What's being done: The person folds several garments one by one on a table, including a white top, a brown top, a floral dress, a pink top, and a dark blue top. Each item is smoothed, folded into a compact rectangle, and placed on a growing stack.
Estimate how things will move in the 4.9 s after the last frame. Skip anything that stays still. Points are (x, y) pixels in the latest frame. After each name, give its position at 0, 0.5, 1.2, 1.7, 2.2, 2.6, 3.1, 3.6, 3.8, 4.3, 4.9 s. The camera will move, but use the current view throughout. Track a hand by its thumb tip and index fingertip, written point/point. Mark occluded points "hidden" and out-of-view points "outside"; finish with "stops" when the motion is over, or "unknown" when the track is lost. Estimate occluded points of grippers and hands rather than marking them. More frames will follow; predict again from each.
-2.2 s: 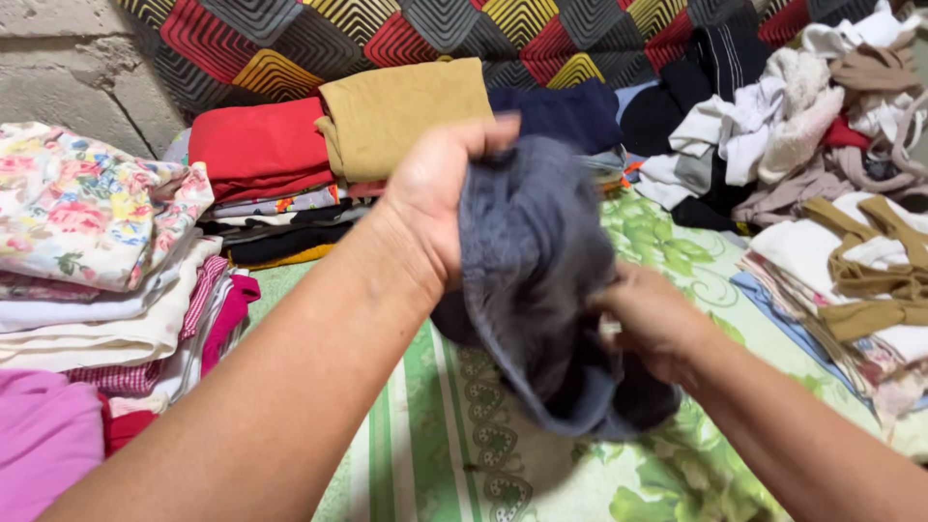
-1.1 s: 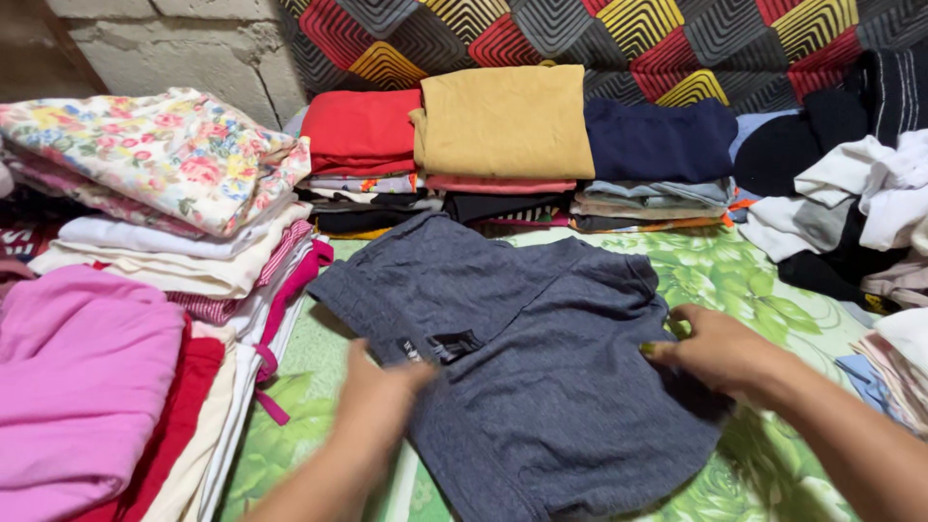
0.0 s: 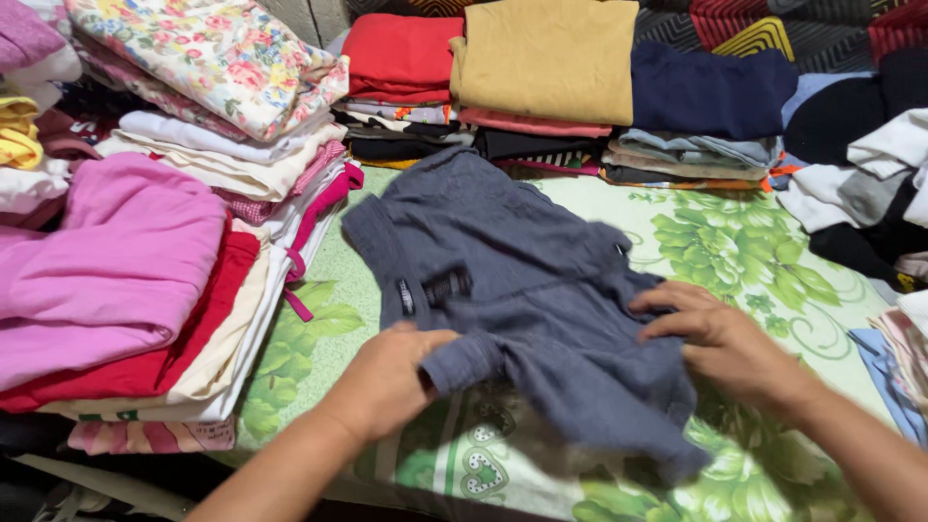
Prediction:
dark blue-gray shorts: (522, 304) (462, 237) (514, 290) (499, 304) (480, 293) (472, 317) (461, 314) (458, 311) (508, 278) (542, 231) (565, 320)
left hand: (447, 371)/(461, 347) (389, 262)/(394, 263) (414, 326)/(392, 282) (412, 271)/(364, 253) (368, 249)/(365, 232) (378, 255)/(374, 245) (371, 262)/(357, 247) (360, 248)/(361, 246) (362, 206)/(393, 213) (447, 187)/(439, 157) (518, 240)/(531, 234)
right hand: (691, 355)/(645, 337) (586, 219)/(582, 223) (683, 328)/(678, 317) (516, 212)/(506, 174) (532, 200)/(529, 195) (457, 236)/(455, 201) (461, 245)/(467, 199) (405, 226)/(431, 209) (375, 253)/(393, 221) (694, 177)/(671, 175) (612, 267)/(603, 240)

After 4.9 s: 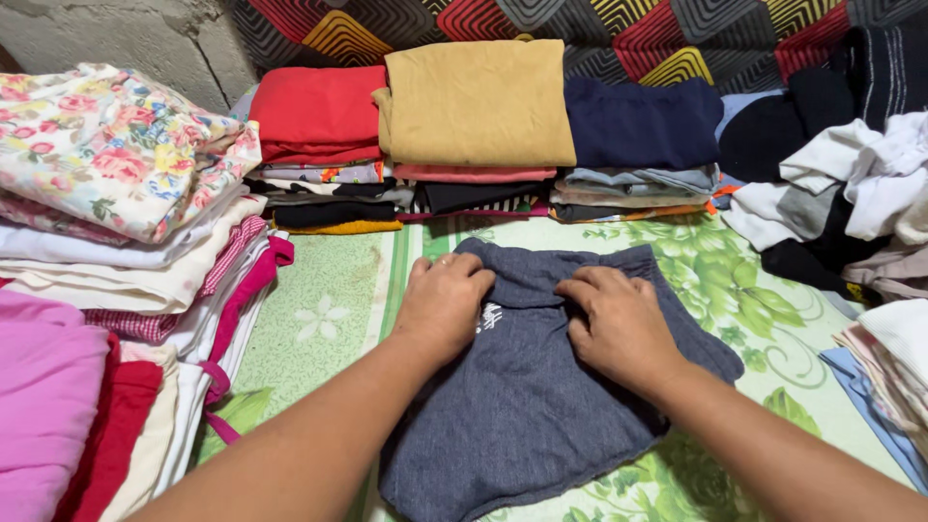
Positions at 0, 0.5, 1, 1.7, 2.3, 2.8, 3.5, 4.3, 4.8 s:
dark blue-gray shorts: (536, 377) (530, 358) (526, 376) (517, 367) (492, 374) (584, 119) (547, 344) (559, 350) (539, 353)
left hand: (474, 295)/(486, 286) (464, 288)/(472, 280) (455, 296)/(438, 257) (527, 280)/(504, 229) (493, 304)/(487, 329) (461, 161)/(466, 153) (436, 325)/(423, 327) (502, 330)/(472, 269) (482, 324)/(433, 288)
right hand: (578, 313)/(564, 284) (588, 289)/(573, 281) (552, 313)/(553, 266) (643, 429)/(632, 433) (594, 376)/(595, 380) (684, 151)/(664, 121) (637, 326)/(640, 324) (588, 307)/(600, 261) (605, 356)/(624, 283)

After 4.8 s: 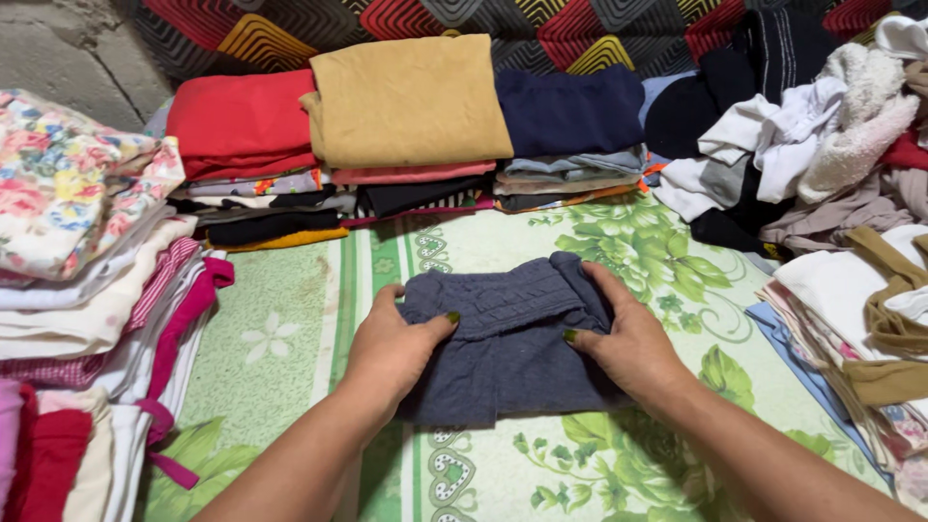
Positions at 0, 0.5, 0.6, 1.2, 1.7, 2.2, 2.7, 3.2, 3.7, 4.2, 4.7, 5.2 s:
dark blue-gray shorts: (508, 341) (656, 57) (631, 72) (584, 103) stops
dusty pink strappy top: (844, 215) (844, 215) (844, 215) (844, 215) (844, 215) (844, 215) (844, 215) (844, 215) (844, 215) outside outside (564, 309)
bunch of white socks: (761, 142) (761, 142) (761, 142) (761, 142) (761, 142) (761, 142) (761, 142) (890, 120) (857, 122) (824, 125) (826, 144) (829, 163)
left hand: (449, 317)/(398, 286) (566, 46)/outside (576, 55)/outside (565, 127)/(547, 90) (572, 163)/(556, 109) (820, 292)/(823, 230) outside/(905, 159) (833, 207)/(808, 157) (817, 167)/(808, 168) (838, 185)/(810, 147) (782, 114)/(769, 116) (506, 248)/(525, 252)
right hand: (570, 337)/(582, 266) (732, 53)/outside (693, 55)/outside (607, 102)/(611, 79) (630, 173)/(635, 134) (846, 294)/(826, 263) outside (923, 146)/(918, 125) (882, 178)/(874, 142) (913, 228)/(924, 198) (862, 53)/(872, 31) (623, 272)/(626, 208)

